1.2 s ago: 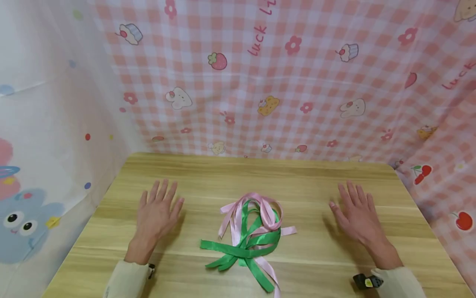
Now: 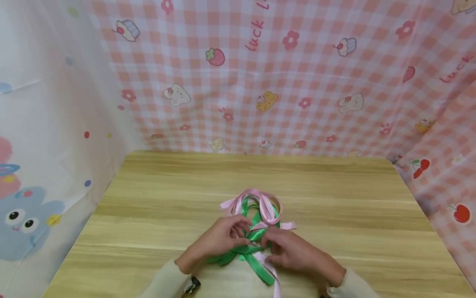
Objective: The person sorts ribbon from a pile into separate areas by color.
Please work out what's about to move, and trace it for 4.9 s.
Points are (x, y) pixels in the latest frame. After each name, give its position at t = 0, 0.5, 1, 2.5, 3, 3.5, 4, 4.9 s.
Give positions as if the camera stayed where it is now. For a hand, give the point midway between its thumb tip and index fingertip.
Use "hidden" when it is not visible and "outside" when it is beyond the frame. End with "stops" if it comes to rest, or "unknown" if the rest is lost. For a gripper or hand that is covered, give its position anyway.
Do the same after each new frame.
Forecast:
pink ribbon: (262, 258) (263, 258) (270, 241) (264, 205) (252, 189) (266, 192) (264, 191) (258, 179)
left hand: (249, 231) (253, 233) (253, 220) (263, 194) (244, 181) (217, 178) (190, 186) (175, 174)
right hand: (262, 249) (261, 251) (269, 233) (297, 191) (336, 175) (341, 190) (337, 180) (340, 175)

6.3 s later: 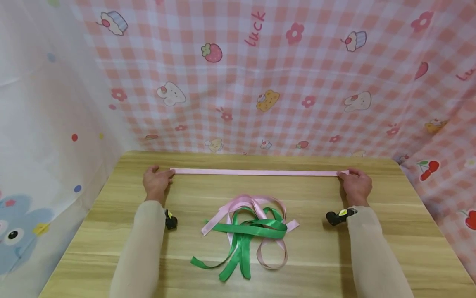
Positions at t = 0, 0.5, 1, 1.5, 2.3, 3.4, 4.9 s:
pink ribbon: (250, 199) (250, 199) (250, 199) (250, 199) (254, 205) (269, 184) (255, 198)
left hand: (169, 167) (171, 167) (168, 168) (219, 185) (247, 195) (217, 182) (157, 190)
right hand: (337, 169) (337, 169) (347, 173) (277, 191) (262, 206) (295, 180) (348, 193)

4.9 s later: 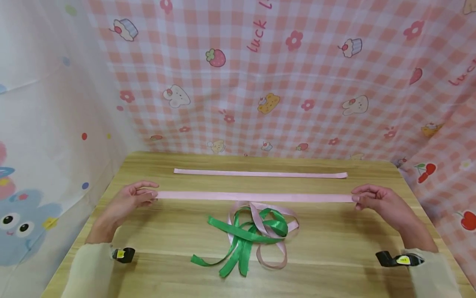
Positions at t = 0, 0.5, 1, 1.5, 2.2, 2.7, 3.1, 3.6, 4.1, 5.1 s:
pink ribbon: (255, 197) (257, 190) (258, 178) stops
left hand: (161, 188) (169, 181) (173, 173) (176, 172) (175, 172) (174, 172) (169, 173) (193, 181) (252, 210) (254, 204)
right hand: (346, 194) (342, 186) (342, 175) (340, 175) (340, 175) (340, 175) (341, 179) (287, 211) (259, 227) (268, 209)

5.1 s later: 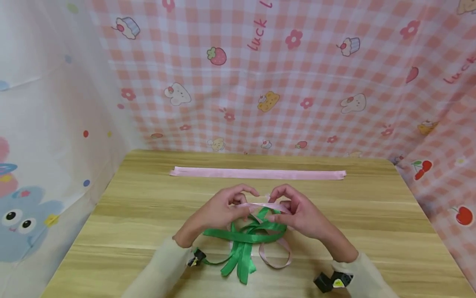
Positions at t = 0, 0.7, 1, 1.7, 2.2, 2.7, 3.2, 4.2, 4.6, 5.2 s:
pink ribbon: (264, 205) (265, 188) (266, 188) (262, 190) (262, 187) (261, 193) (258, 183) stops
left hand: (255, 200) (219, 180) (196, 183) (160, 176) (162, 175) (169, 183) (173, 176) (174, 174) (174, 174) (179, 177)
right hand: (268, 205) (300, 181) (317, 179) (341, 188) (358, 184) (348, 190) (338, 179) (335, 177) (335, 177) (322, 183)

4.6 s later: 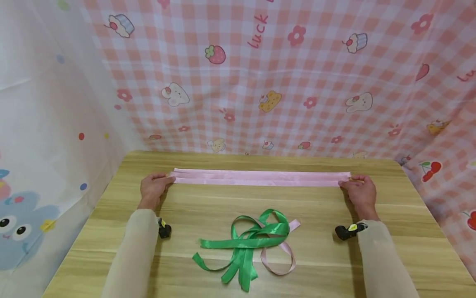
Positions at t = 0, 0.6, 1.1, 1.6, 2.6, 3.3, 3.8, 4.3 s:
pink ribbon: (287, 248) (287, 248) (287, 248) (249, 217) (261, 209) (271, 203) (258, 198) (259, 197)
left hand: (173, 176) (179, 179) (234, 206) (241, 211) (236, 194) (196, 195) (167, 187) (161, 186)
right hand: (339, 179) (326, 185) (257, 208) (253, 218) (267, 204) (303, 194) (344, 193) (356, 193)

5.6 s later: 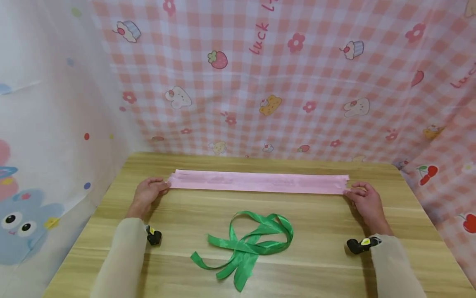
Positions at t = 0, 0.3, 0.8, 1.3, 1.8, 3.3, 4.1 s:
green ribbon: (249, 214) (249, 214) (249, 214) (249, 214) (249, 214) (255, 217) (262, 221)
left hand: (171, 180) (171, 180) (172, 180) (171, 179) (168, 179) (242, 209) (230, 213)
right hand: (342, 187) (342, 187) (341, 187) (343, 186) (344, 183) (260, 214) (295, 210)

